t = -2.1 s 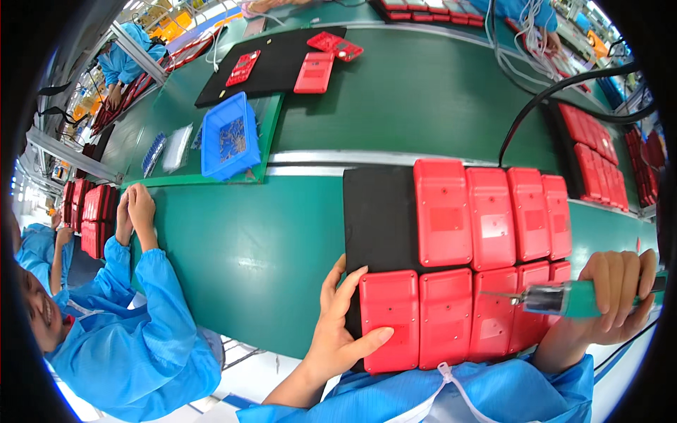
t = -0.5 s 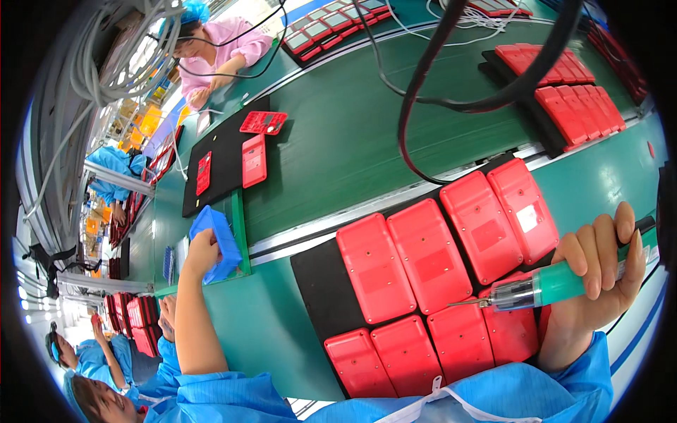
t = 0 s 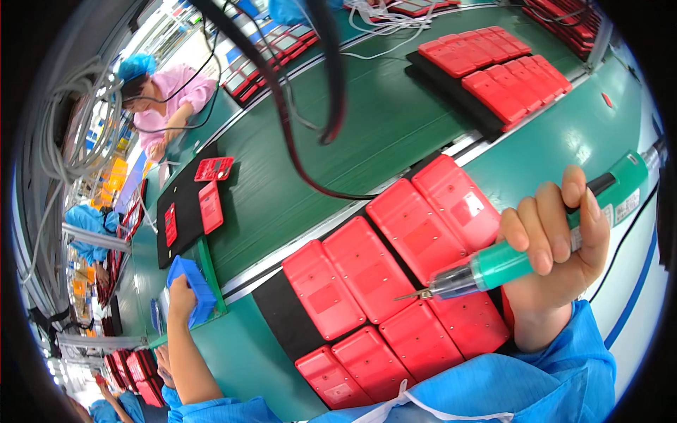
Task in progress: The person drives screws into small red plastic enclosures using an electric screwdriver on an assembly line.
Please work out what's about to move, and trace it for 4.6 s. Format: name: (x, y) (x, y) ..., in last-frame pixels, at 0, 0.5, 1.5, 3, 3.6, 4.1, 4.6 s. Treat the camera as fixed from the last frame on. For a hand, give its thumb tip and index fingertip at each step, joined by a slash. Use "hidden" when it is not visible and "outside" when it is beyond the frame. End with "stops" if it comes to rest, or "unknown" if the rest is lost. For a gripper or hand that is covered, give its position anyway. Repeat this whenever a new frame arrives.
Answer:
green electric screwdriver: (529, 252) (599, 239) (597, 206) (544, 197) (542, 207) stops
left hand: (194, 285)/(196, 284) (169, 282)/(168, 279) (155, 287)/(154, 280) (233, 392)/(245, 405) (257, 401)/(268, 418) (254, 393)/(270, 407) (259, 385)/(272, 399)
right hand: (593, 191)/(574, 194) (661, 202)/(656, 198) (651, 177)/(644, 169) (548, 216)/(551, 194) (480, 300)/(477, 265) (478, 302)/(476, 266) (479, 304)/(477, 275)

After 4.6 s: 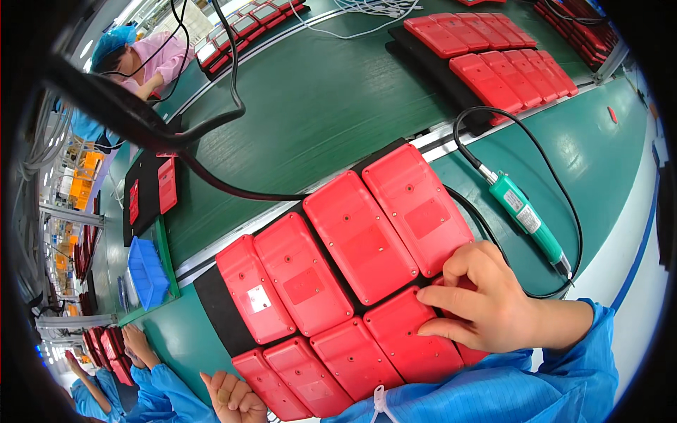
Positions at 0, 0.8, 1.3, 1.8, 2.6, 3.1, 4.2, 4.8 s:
green electric screwdriver: (528, 219) (528, 219) (528, 219) (520, 211) (641, 276) hidden hidden hidden
left hand: (204, 376)/(214, 392) (198, 381)/(209, 392) (219, 392)/(234, 411) (308, 417)/outside (495, 386)/(489, 397) (494, 382)/(499, 383) (495, 388)/(491, 383) (494, 386)/(489, 381)
right hand: (432, 330)/(432, 299) (449, 348)/(446, 323) (477, 307)/(479, 288) (520, 234)/(529, 195) (652, 266)/(656, 203) unknown

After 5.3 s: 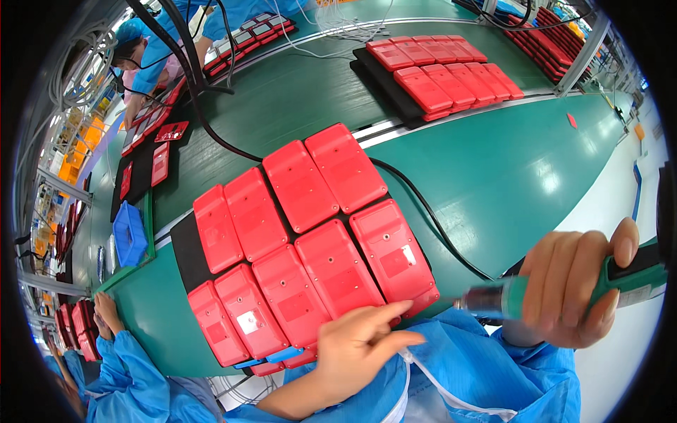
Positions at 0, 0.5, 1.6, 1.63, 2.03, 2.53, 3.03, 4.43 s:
green electric screwdriver: (566, 293) (531, 270) (538, 240) (542, 234) (539, 173) (506, 171) (525, 238) (482, 190)
left hand: (410, 334)/(402, 308) (386, 298)/(381, 274) (376, 288)/(374, 260) (373, 284)/(370, 258) (346, 261)/(363, 252) (346, 257)/(368, 261) (343, 262)/(365, 264) (343, 252)/(369, 264)
right hand: (605, 303)/(612, 243) (537, 304)/(554, 231) (495, 266)/(527, 214) (496, 254)/(528, 198) (591, 172)/(590, 142) (574, 156)/(566, 126) (612, 209)/(591, 168) (574, 187)/(563, 143)

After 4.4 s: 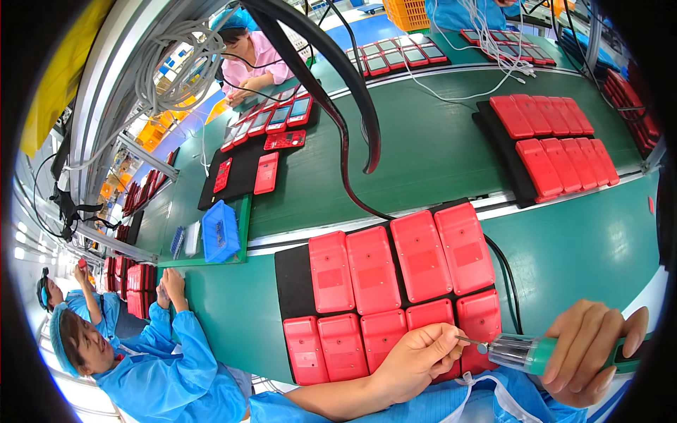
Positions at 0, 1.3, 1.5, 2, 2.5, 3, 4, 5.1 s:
green electric screwdriver: (566, 355) (573, 363) (573, 362) (545, 326) (515, 317) (491, 309) (507, 300) (562, 349)
left hand: (449, 332)/(465, 345) (444, 328)/(454, 354) (450, 332)/(465, 356) (465, 359)/(468, 332) (469, 359)/(470, 331) (474, 372)/(472, 336) (454, 370)/(471, 338) (412, 343)/(421, 352)
right hand: (607, 375)/(625, 330) (591, 401)/(621, 354) (591, 405)/(623, 360) (545, 359)/(574, 311) (516, 351)/(544, 301) (476, 329)/(516, 284) (460, 293)/(494, 273) (608, 379)/(632, 342)

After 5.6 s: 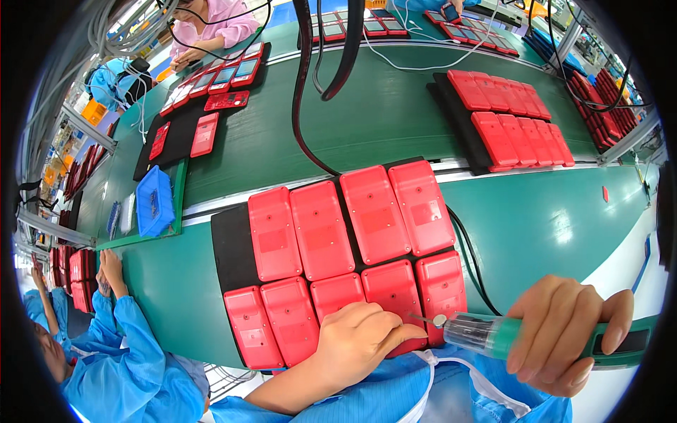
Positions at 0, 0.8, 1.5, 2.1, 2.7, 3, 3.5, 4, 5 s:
green electric screwdriver: (540, 341) (540, 351) (518, 267) (490, 260) (534, 174) (578, 185) (550, 208) (559, 215) (559, 215)
small red plastic cover with dark underside: (605, 194) (605, 194) (605, 194) (605, 194) (605, 194) (605, 194) (605, 194) (608, 196) (446, 97)
left hand: (415, 332)/(397, 328) (412, 334)/(408, 319) (401, 327)/(389, 286) (402, 328)/(389, 287) (399, 317)/(389, 279) (376, 325)/(366, 283) (356, 289)/(350, 263) (378, 267)/(379, 245) (384, 320)/(382, 308)
right hand: (580, 375)/(607, 332) (560, 392)/(587, 342) (490, 281)/(534, 233) (452, 279)/(494, 232) (431, 209)/(450, 200) (554, 159)/(548, 155) (549, 194)/(548, 216) (602, 196)/(610, 194) (460, 105)/(443, 89)

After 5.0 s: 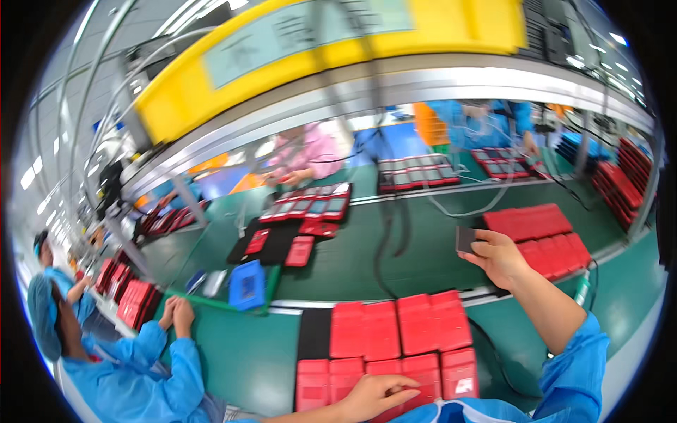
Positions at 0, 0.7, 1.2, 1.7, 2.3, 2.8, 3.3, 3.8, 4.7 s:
green electric screwdriver: (579, 299) (579, 299) (579, 299) (579, 299) (568, 309) (578, 306) (588, 308) (565, 332) (500, 417)
small red plastic cover with dark underside: (465, 240) (327, 230) (242, 215) hidden hidden hidden hidden hidden hidden
left hand: (413, 392)/(414, 386) (276, 323)/(279, 318) (283, 325)/(290, 320) (280, 324)/(290, 322) (229, 323)/(238, 314) (291, 364)/(310, 366) (323, 377)/(326, 404) outside/(378, 422) (419, 420)/(414, 412)
right hand: (475, 244)/(466, 233) (338, 233)/(342, 228) (303, 225)/(312, 206) (459, 219)/(455, 214) (564, 327)/(569, 314) (570, 307)/(569, 304) (588, 307)/(585, 281) (569, 314)/(560, 293) outside/(515, 401)

